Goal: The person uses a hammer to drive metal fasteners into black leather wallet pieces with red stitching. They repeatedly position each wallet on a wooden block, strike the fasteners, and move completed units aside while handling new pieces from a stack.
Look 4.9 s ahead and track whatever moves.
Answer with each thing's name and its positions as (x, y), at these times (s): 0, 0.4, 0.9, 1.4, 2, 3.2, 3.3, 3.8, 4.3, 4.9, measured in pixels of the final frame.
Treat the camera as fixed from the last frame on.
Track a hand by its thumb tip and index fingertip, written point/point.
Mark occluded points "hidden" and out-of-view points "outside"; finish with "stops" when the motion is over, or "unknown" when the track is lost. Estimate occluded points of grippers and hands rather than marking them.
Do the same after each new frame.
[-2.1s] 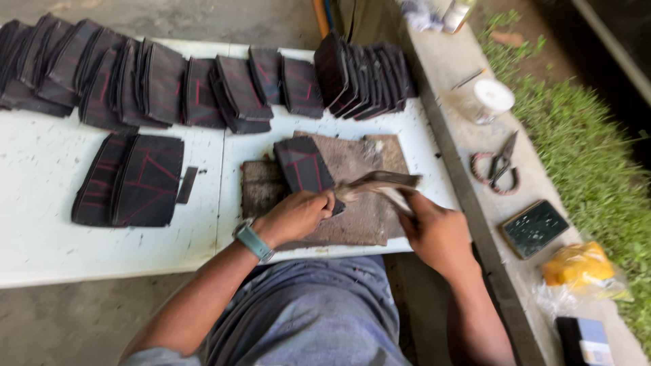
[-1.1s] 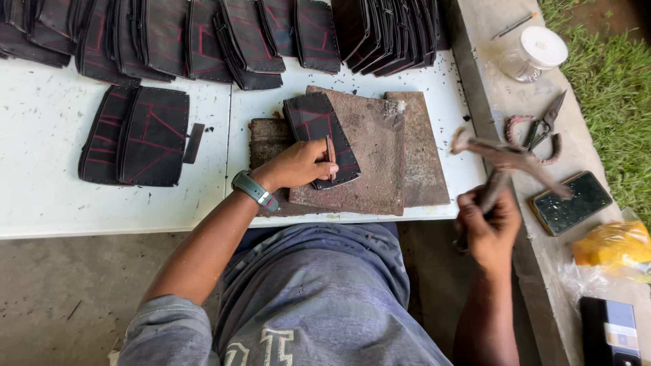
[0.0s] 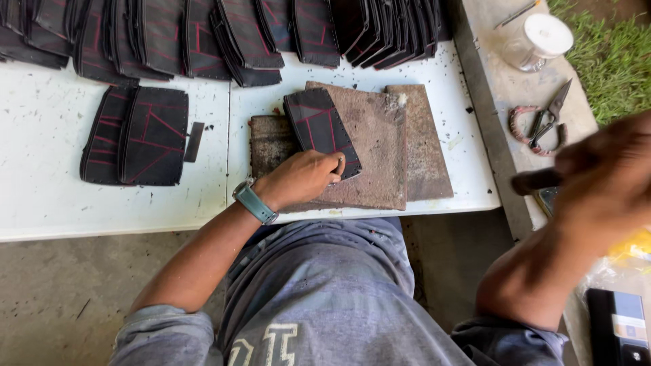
metal claw hammer: (570, 173) (442, 152) (533, 158) (428, 126) (398, 130) (419, 163) stops
black wallet with red stitching: (321, 134) (321, 134) (321, 134) (321, 134) (321, 134) (351, 154) (353, 152) (327, 160) (336, 169) (400, 166)
thin metal punch: (339, 165) (328, 152) (322, 151) (331, 157) (329, 155) hidden hidden hidden hidden (229, 113)
left hand: (339, 178)/(334, 172) (336, 165)/(331, 161) (333, 159)/(320, 161) (338, 173)/(328, 170) (333, 169)/(327, 161) (299, 126)/(330, 128) (304, 123)/(329, 133) (265, 103)/(284, 103) (275, 112)/(286, 112) (243, 120)/(228, 138)
right hand: (594, 134)/(576, 144) (437, 184)/(451, 171) (485, 167)/(504, 160) (425, 151)/(435, 145) (417, 159)/(415, 139) (320, 204)/(321, 156) (322, 197)/(326, 144) (439, 155)/(372, 147) (366, 186)/(357, 152) (411, 184)/(419, 166)

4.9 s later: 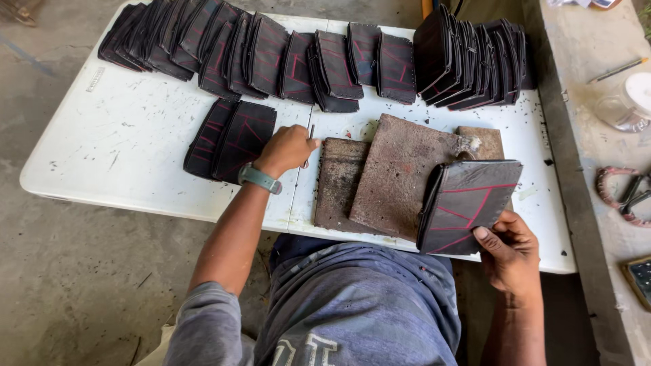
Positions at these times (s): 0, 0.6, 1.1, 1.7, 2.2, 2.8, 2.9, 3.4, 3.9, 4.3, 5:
black wallet with red stitching: (468, 206) (464, 193) (402, 179) (396, 177) (398, 176) (367, 179) (364, 175) (354, 183) (371, 207) (335, 166) (237, 125)
thin metal punch: (310, 135) (309, 148) (301, 156) stops
left hand: (320, 143)/(305, 156) (322, 153)/(308, 156) (365, 170)/(354, 153) (392, 170)/(375, 146) (378, 160)/(366, 153) (360, 165)/(386, 177) (356, 165)/(385, 178) (354, 167)/(387, 192) (368, 181)/(393, 229) (326, 152)/(335, 156) (244, 148)/(223, 141)
right hand: (479, 227)/(490, 210) (479, 216)/(489, 195) (479, 313)/(447, 289) outside (458, 182)/(477, 171) (466, 177)/(444, 175) (472, 176)/(449, 175) (442, 174)/(427, 169) (411, 151)/(405, 151) (457, 157)/(452, 139) (269, 200)/(266, 167)

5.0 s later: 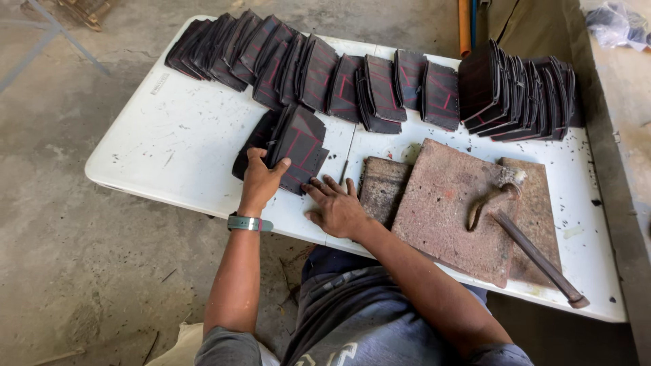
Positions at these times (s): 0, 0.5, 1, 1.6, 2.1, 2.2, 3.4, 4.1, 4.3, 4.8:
black wallet with red stitching: (296, 140) (257, 141) (240, 132) (253, 133) stops
black wallet with red stitching: hidden hidden hidden (481, 82) (478, 86) (478, 84) (447, 201) (474, 202) (460, 202) (464, 222)
small stack of black wallets: (280, 156) (249, 147) (233, 139) (249, 135) stops
flat metal chisel blade: (316, 167) (316, 167) (316, 167) (308, 159) (299, 148) (296, 147) (410, 156) (399, 177) (396, 182) (420, 197)
left hand: (285, 162)/(265, 154) (241, 158)/(225, 147) (263, 149)/(252, 135) (302, 172)/(296, 163) (298, 164)/(290, 149) (297, 163)/(291, 150) (412, 171)/(396, 170) (403, 175)/(400, 176) (387, 179)/(396, 172) (411, 206)/(412, 204)
right hand: (306, 215)/(305, 182) (299, 205)/(312, 170) (310, 180)/(319, 149) (463, 125)/(478, 98) (483, 106)/(503, 98) (484, 105)/(503, 97) (507, 236)/(516, 221) (424, 261)/(428, 236) (447, 228)/(476, 182) (518, 225)/(527, 194)

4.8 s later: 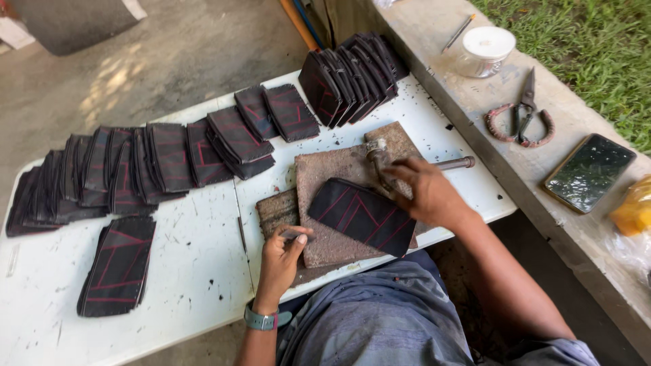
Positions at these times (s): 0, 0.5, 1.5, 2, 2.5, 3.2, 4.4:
metal claw hammer: (412, 168) (408, 169) (408, 174) (448, 164) (432, 173) (424, 175) (366, 173)
black wallet with red stitching: (362, 216) (362, 216) (337, 235) (317, 241) stops
flat metal chisel blade: (292, 234) (299, 238) (355, 220) (284, 221) (294, 229) (297, 229) (300, 236)
left hand: (304, 235)/(306, 231) (308, 236)/(308, 232) (364, 218)/(362, 217) (294, 216)/(296, 214) (306, 230)/(304, 226) (308, 232)/(305, 228) (311, 237)/(307, 229)
right hand: (392, 199)/(384, 170) (413, 173)/(409, 158) (406, 180)/(411, 170) (432, 177)/(434, 166) (419, 187)/(418, 174) (414, 188)/(417, 180) (349, 186)/(351, 166)

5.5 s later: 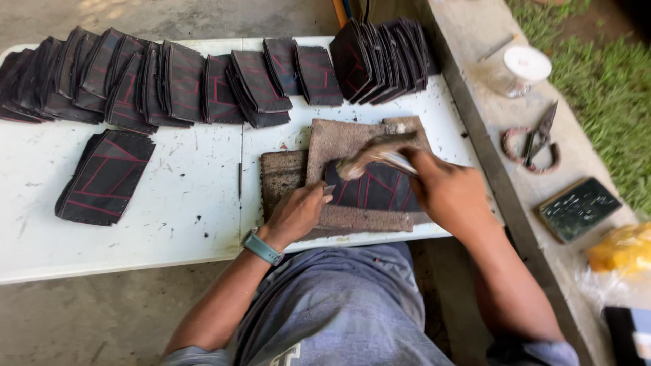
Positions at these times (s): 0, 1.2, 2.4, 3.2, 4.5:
metal claw hammer: (397, 163) (436, 165) (565, 171) (420, 136) (470, 163)
black wallet with red stitching: (374, 186) (374, 186) (374, 186) (374, 186) (425, 157)
flat metal chisel blade: (328, 190) (317, 170) (328, 173) (329, 174) (335, 193)
left hand: (331, 192)/(329, 183) (326, 172)/(317, 170) (333, 181)/(326, 180) (331, 182)/(325, 179) (340, 197)/(332, 194)
right hand: (413, 176)/(406, 153) (430, 185)/(443, 153) (439, 175)/(448, 156) (421, 152)/(424, 130) (421, 170)/(439, 159)

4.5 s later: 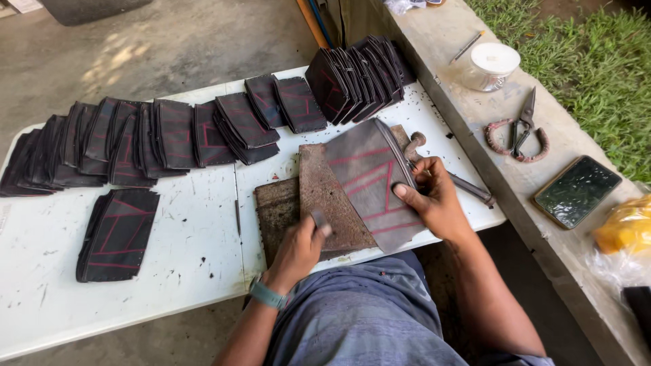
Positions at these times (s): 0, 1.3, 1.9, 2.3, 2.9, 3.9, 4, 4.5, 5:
metal claw hammer: (439, 173) (424, 164) (505, 134) (435, 155) (393, 193) (346, 208) (346, 207) (354, 179) (476, 101)
black wallet with red stitching: (374, 183) (305, 197) (305, 197) (305, 197) (305, 197) (338, 189) (340, 189) (333, 194) (333, 194)
flat metal chisel blade: (320, 222) (303, 202) (313, 210) (317, 214) (314, 223) (295, 203) (294, 202) (294, 207) (300, 209)
left hand: (325, 225)/(318, 223) (311, 204)/(307, 199) (320, 214)/(313, 209) (321, 216)/(315, 207) (319, 218)/(307, 221) (303, 205)/(298, 194) (302, 204)/(298, 195) (304, 209)/(297, 206) (310, 210)/(301, 208)
right hand: (394, 187)/(411, 173) (424, 161)/(429, 152) (476, 153)/(477, 147) (416, 161)/(434, 161) (395, 202)/(400, 175) (353, 222)/(345, 191) (353, 222)/(345, 190) (359, 200)/(358, 169) (428, 146)/(450, 111)

